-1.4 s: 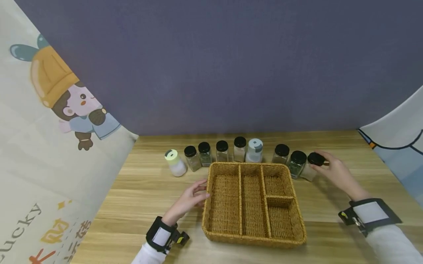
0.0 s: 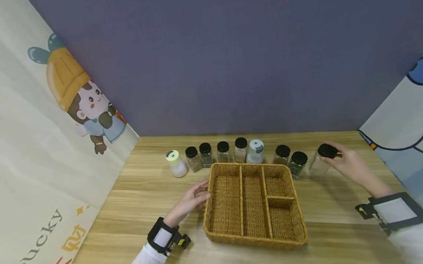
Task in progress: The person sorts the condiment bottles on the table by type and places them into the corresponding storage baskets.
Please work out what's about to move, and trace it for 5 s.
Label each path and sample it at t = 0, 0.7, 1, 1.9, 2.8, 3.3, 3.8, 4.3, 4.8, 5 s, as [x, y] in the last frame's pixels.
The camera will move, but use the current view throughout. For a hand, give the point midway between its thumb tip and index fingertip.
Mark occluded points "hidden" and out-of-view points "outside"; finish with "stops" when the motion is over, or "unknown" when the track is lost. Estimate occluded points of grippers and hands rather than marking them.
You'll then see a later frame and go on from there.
black-lidded jar of beige powder: [323, 160] [321, 153] [319, 152] [301, 157] [286, 166] [282, 169] [280, 172] [279, 174] stops
right hand: [327, 150] [325, 143] [322, 143] [303, 148] [287, 159] [284, 162] [282, 166] [280, 168] stops

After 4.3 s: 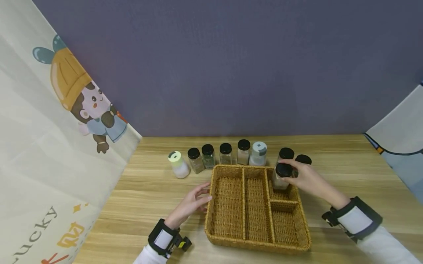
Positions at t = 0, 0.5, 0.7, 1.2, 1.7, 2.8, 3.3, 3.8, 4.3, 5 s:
black-lidded jar of green herbs: [303, 161] [303, 161] [303, 161] [303, 161] [303, 161] [303, 161] [301, 170] [301, 170] [301, 169] [305, 166]
right hand: [283, 171] [282, 172] [283, 173] [282, 174] [283, 174] [307, 157] [304, 160] [303, 162] [303, 161] [307, 156]

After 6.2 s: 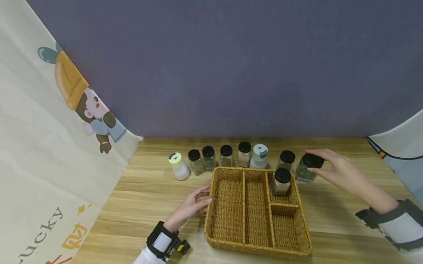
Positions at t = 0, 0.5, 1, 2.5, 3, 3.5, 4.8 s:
black-lidded jar of green herbs: [309, 169] [305, 176] [302, 187] [296, 211] [294, 214] [292, 215] [290, 218]
right hand: [312, 162] [308, 171] [304, 182] [296, 208] [294, 211] [291, 212] [289, 215]

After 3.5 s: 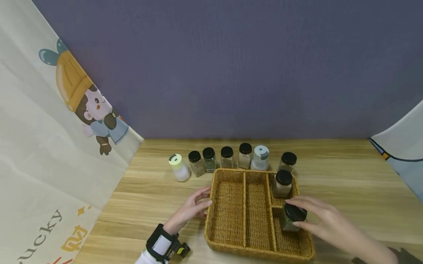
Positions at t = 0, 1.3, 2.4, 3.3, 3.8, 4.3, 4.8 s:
right hand: [292, 215] [291, 218] [290, 219] [290, 219] [292, 209] [295, 193] [296, 173]

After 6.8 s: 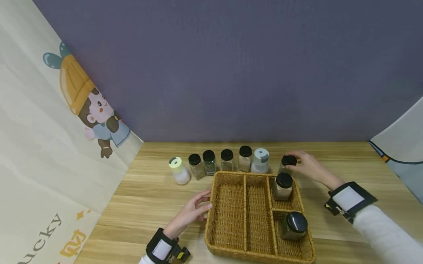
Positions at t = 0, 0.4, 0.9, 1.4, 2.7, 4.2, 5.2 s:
black-lidded jar of brown spice: [288, 165] [287, 165] [287, 165] [286, 164] [288, 154] [279, 151] [267, 162]
right hand: [289, 161] [288, 161] [288, 162] [287, 161] [288, 147] [279, 143] [266, 156]

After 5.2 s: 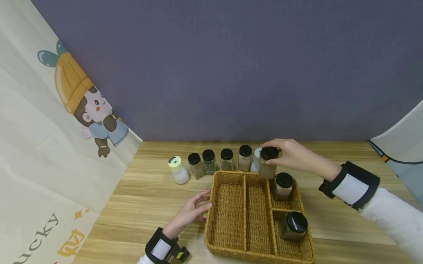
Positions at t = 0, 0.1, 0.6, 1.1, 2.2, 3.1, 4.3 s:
black-lidded jar of brown spice: [268, 163] [266, 164] [262, 169] [260, 174] [259, 182] [257, 185] [256, 186]
right hand: [266, 156] [265, 158] [260, 164] [257, 170] [256, 178] [255, 182] [255, 184]

